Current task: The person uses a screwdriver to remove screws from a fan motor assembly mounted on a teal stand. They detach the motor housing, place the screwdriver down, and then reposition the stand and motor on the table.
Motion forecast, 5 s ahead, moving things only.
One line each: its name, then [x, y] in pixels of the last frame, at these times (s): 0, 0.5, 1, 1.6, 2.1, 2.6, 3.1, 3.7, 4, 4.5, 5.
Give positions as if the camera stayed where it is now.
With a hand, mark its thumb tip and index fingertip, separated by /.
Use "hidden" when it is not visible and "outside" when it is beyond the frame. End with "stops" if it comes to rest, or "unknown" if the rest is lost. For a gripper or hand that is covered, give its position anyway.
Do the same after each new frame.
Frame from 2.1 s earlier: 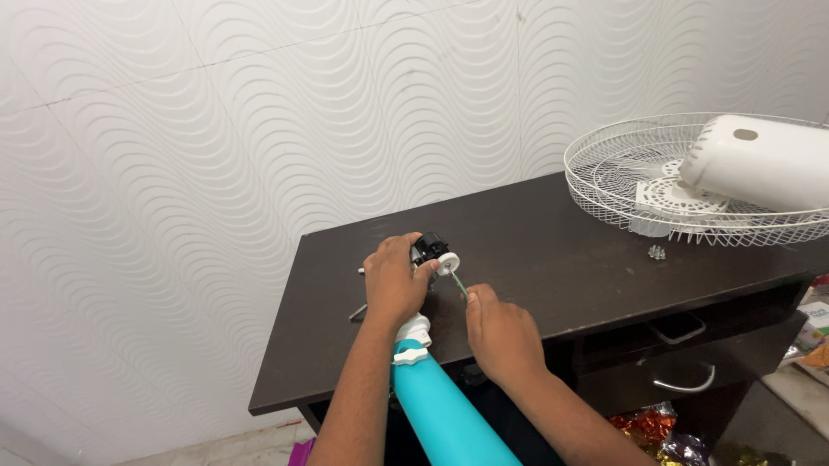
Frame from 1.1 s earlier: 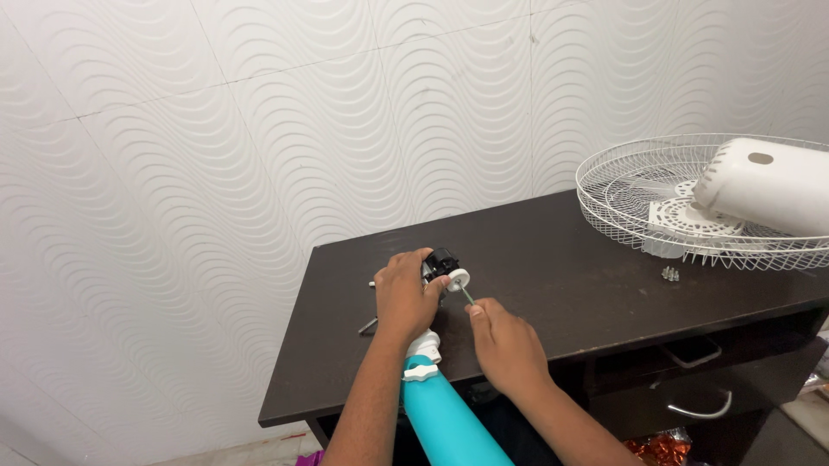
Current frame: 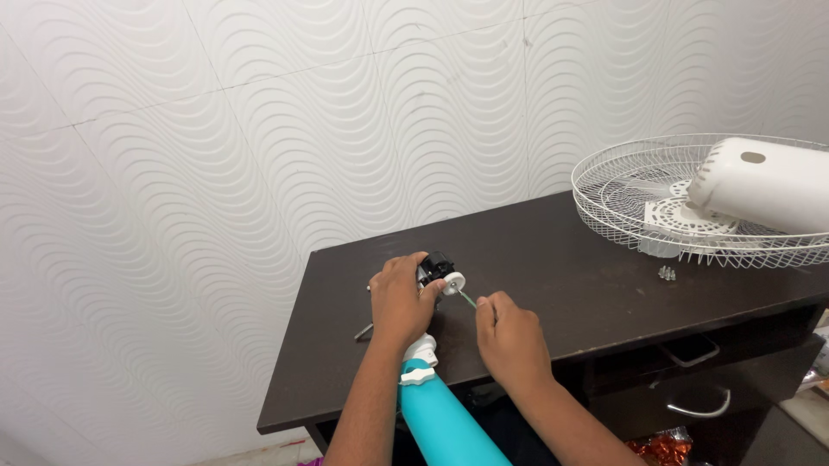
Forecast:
right hand: [480, 300]/[483, 319] [481, 301]/[482, 322] [481, 311]/[482, 313] [486, 306]/[483, 326] [485, 304]/[486, 338] [487, 306]/[485, 332] [486, 305]/[484, 328] [487, 306]/[484, 326] [477, 312]/[478, 313] [464, 315]/[474, 312] [469, 315]/[474, 313]

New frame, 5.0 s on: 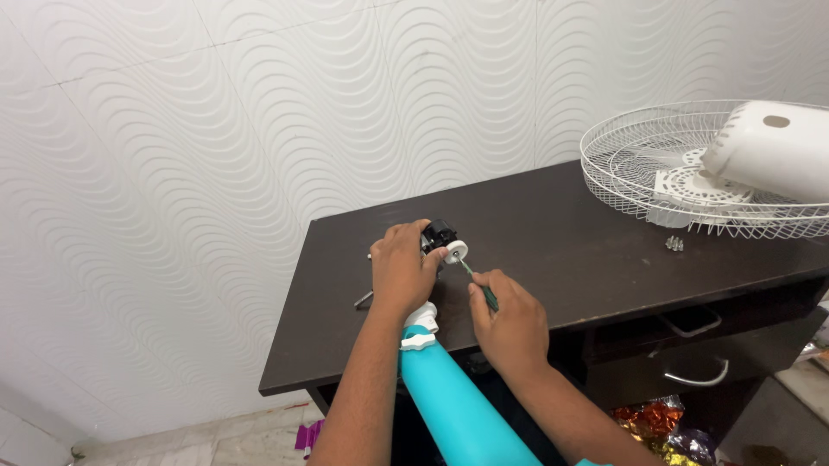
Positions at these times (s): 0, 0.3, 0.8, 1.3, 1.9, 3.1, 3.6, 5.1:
green-handled screwdriver: [483, 287] [477, 277] [483, 287] [483, 289] [476, 283] [481, 288] [463, 301] [467, 307]
right hand: [473, 286]/[478, 284] [478, 282]/[482, 284] [475, 287]/[479, 281] [473, 286]/[485, 277] [476, 285]/[484, 293] [475, 292]/[481, 286] [460, 307]/[463, 297] [453, 261]/[465, 266]

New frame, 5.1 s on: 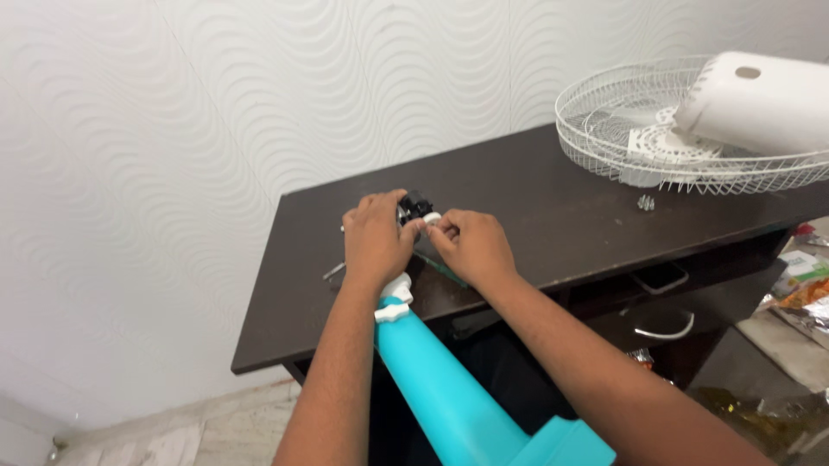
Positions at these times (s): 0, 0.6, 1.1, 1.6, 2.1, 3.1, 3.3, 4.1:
fan motor on teal stand: [408, 215] [407, 217] [406, 218] [400, 219] [400, 221] [392, 222] [392, 222] [407, 225]
small metal screw: [433, 225] [429, 227] [447, 230] [575, 225] [668, 217] [655, 210] [652, 209] hidden
left hand: [420, 222]/[402, 194] [418, 225]/[402, 198] [418, 226]/[400, 198] [413, 229]/[393, 199] [410, 230]/[390, 201] [403, 231]/[385, 201] [402, 232]/[384, 203] [421, 232]/[403, 203]
right hand: [428, 229]/[441, 233] [431, 228]/[438, 235] [447, 233]/[457, 235] [582, 218]/[582, 219] [672, 214]/[677, 208] [654, 235]/[659, 215] [652, 235]/[657, 214] [430, 286]/[447, 263]

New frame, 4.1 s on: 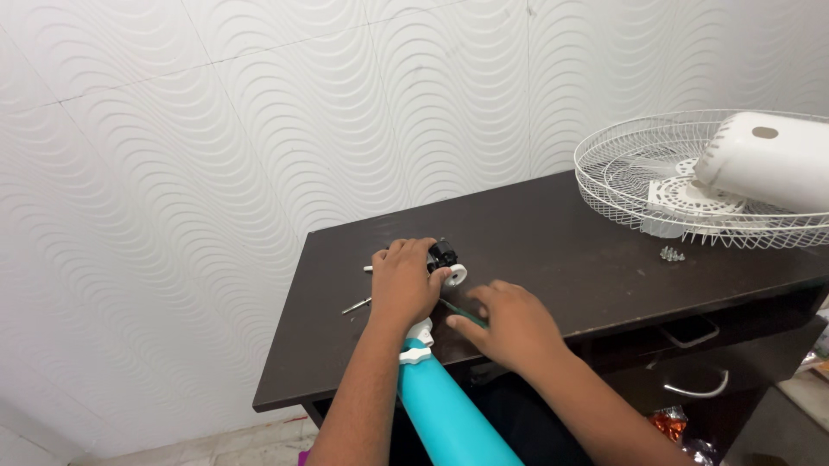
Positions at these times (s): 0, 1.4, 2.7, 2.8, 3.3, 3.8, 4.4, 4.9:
green-handled screwdriver: [465, 315] [479, 305] [459, 306] [460, 304] [455, 297] [450, 292] [451, 296] [460, 307]
fan motor on teal stand: [435, 264] [438, 268] [428, 266] [428, 265] [424, 264] [419, 262] stops
left hand: [448, 272]/[432, 243] [462, 273]/[440, 246] [458, 273]/[437, 251] [460, 272]/[436, 253] [451, 266]/[427, 258] stops
right hand: [455, 324]/[472, 303] [485, 306]/[477, 302] [457, 311]/[464, 301] [459, 310]/[466, 301] [462, 306]/[471, 329] [457, 303]/[443, 314] [461, 303]/[461, 310] [456, 312]/[459, 298]

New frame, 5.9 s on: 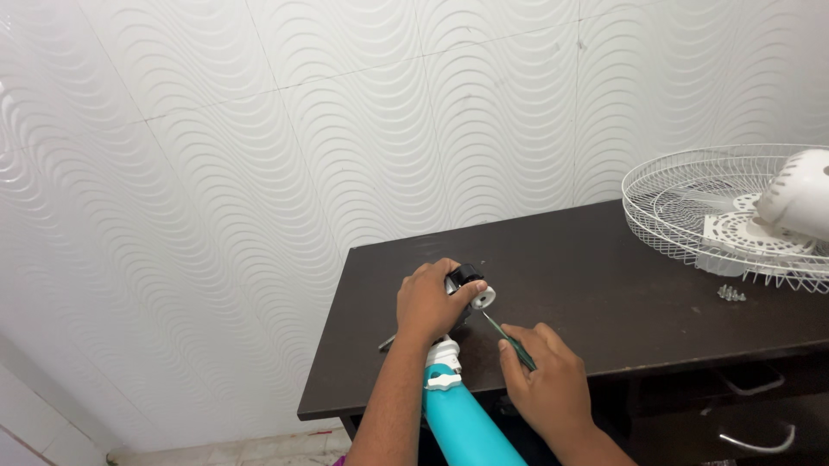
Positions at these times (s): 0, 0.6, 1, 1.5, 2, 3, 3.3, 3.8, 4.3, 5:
right hand: [502, 345]/[506, 330] [500, 347]/[502, 336] [500, 347]/[502, 334] [498, 346]/[504, 337] [498, 347]/[504, 338] [501, 343]/[507, 345] [496, 350]/[499, 338] [497, 347]/[506, 342] [513, 355]/[502, 353] [512, 346]/[514, 345]

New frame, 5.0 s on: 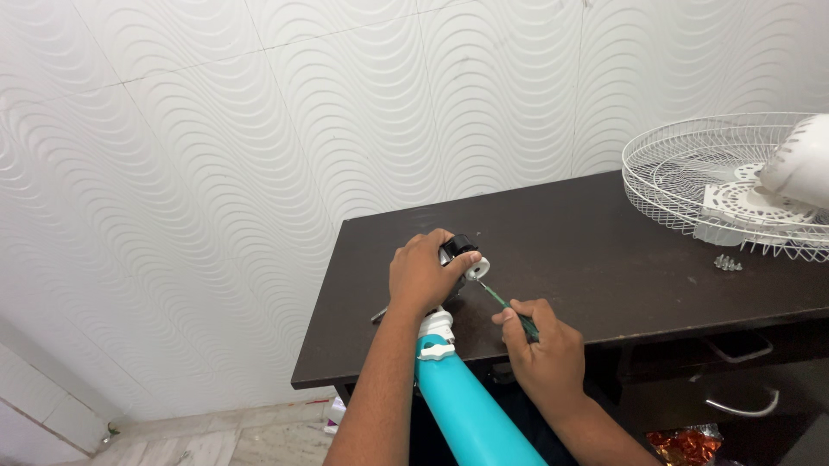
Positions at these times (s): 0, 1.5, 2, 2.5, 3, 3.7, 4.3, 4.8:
right hand: [507, 313]/[509, 311] [497, 313]/[505, 304] stops

